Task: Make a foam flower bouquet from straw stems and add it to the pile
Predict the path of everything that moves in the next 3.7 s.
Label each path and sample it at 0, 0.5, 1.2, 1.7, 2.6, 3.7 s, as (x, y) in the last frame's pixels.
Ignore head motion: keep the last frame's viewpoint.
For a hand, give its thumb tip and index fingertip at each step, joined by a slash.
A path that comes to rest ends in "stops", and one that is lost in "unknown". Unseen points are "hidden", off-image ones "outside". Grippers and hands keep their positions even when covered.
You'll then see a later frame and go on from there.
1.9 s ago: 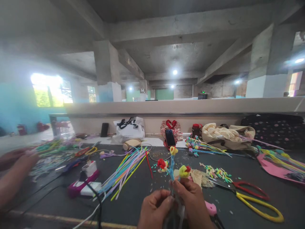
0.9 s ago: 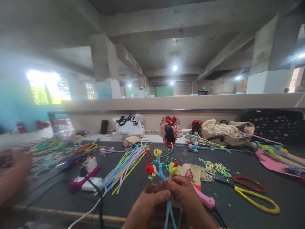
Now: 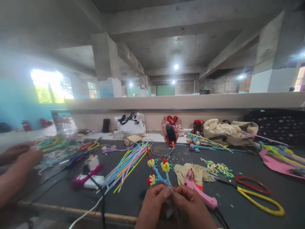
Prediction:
foam flower bouquet with blue stems: (168, 184) (177, 177) (173, 198) (179, 194) (179, 188) (174, 182)
right hand: (173, 194)/(174, 202) (182, 181)/(184, 186) (187, 187)/(184, 192) (188, 174)/(183, 169) (180, 173)/(183, 178) (180, 170)/(181, 174)

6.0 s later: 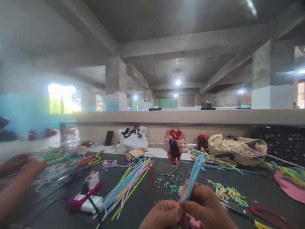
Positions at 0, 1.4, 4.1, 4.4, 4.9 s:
foam flower bouquet with blue stems: (181, 207) (174, 196) (191, 215) (185, 208) (187, 226)
left hand: (181, 209)/(184, 227) (177, 197)/(177, 203) unknown
right hand: (183, 208)/(184, 213) (174, 191)/(174, 194) (191, 212)/(189, 212) (185, 208)/(184, 209) (187, 215)/(183, 209)

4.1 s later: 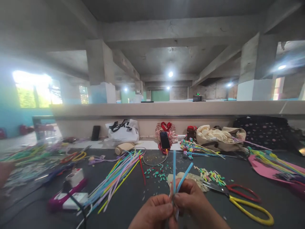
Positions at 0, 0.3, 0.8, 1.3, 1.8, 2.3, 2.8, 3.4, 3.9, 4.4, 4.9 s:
foam flower bouquet with blue stems: (174, 201) (167, 197) (169, 212) (171, 192) (176, 199) (172, 198) (169, 195) (169, 191) (170, 190) (168, 193) (165, 184)
right hand: (174, 199)/(172, 199) (167, 197)/(167, 197) (169, 202)/(167, 197) (172, 188)/(170, 192) (178, 193)/(177, 196) (172, 188)/(174, 192) (171, 186)/(173, 195) (173, 185)/(171, 191) (172, 181)/(171, 186) (174, 183)/(170, 188) (171, 177)/(171, 185)

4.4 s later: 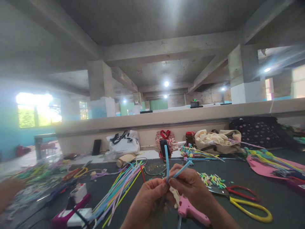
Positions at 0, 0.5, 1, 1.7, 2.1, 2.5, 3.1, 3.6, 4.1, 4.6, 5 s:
foam flower bouquet with blue stems: (166, 192) (164, 187) (168, 192) (163, 180) (167, 186) (162, 178) (165, 185) (160, 177) (163, 176) (162, 187) (163, 183)
left hand: (170, 183)/(171, 193) (167, 183)/(169, 188) (171, 184)/(173, 192) (166, 179)/(167, 187) (168, 183)/(169, 192) (165, 177)/(164, 184) (167, 179)/(167, 189) (163, 175)/(163, 181) (165, 174)/(167, 180) (167, 179)/(167, 186) (164, 178)/(164, 184)
right hand: (170, 182)/(167, 187) (168, 179)/(169, 187) (171, 181)/(168, 180) (166, 173)/(166, 180) (169, 179)/(167, 183) (167, 170)/(165, 177) (167, 177)/(165, 178) (165, 169)/(164, 174) (165, 171)/(164, 176) (166, 177)/(167, 183) (165, 176)/(164, 178)

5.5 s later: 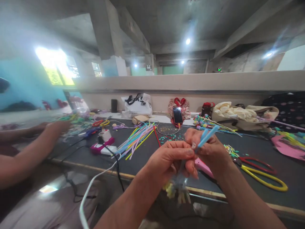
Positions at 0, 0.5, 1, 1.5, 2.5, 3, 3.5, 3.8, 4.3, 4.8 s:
foam flower bouquet with blue stems: (185, 165) (175, 147) (161, 152) (171, 159) (180, 131) (181, 141) (176, 143) (175, 154) (172, 133) (177, 137)
left hand: (193, 152)/(192, 158) (180, 142)/(181, 144) (178, 142)/(181, 144) (183, 140)/(186, 145) (183, 133)/(185, 140) (182, 141)/(187, 148) (173, 148)/(176, 150) (180, 147)/(185, 153) (177, 137)/(180, 142) (181, 138)/(182, 144)
right hand: (197, 147)/(196, 148) (183, 140)/(182, 139) (182, 138)/(182, 139) (184, 137)/(182, 135) (184, 130)/(181, 132) (185, 140)/(185, 146) (177, 141)/(176, 143) (184, 141)/(183, 147) (177, 131)/(179, 137) (181, 134)/(179, 137)

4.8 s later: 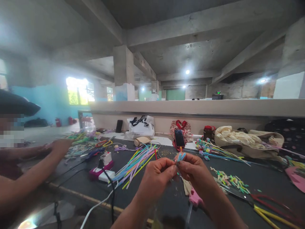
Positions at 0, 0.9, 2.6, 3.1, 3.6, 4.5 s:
foam flower bouquet with blue stems: (175, 165) (175, 166) (180, 166) (162, 176) (147, 185) (175, 169)
left hand: (178, 167)/(180, 174) (177, 169)/(178, 178) (177, 172)/(181, 172) (184, 181)/(185, 177) (181, 165)/(187, 167) (183, 172)/(178, 176)
right hand: (178, 163)/(177, 165) (177, 166)/(180, 173) unknown

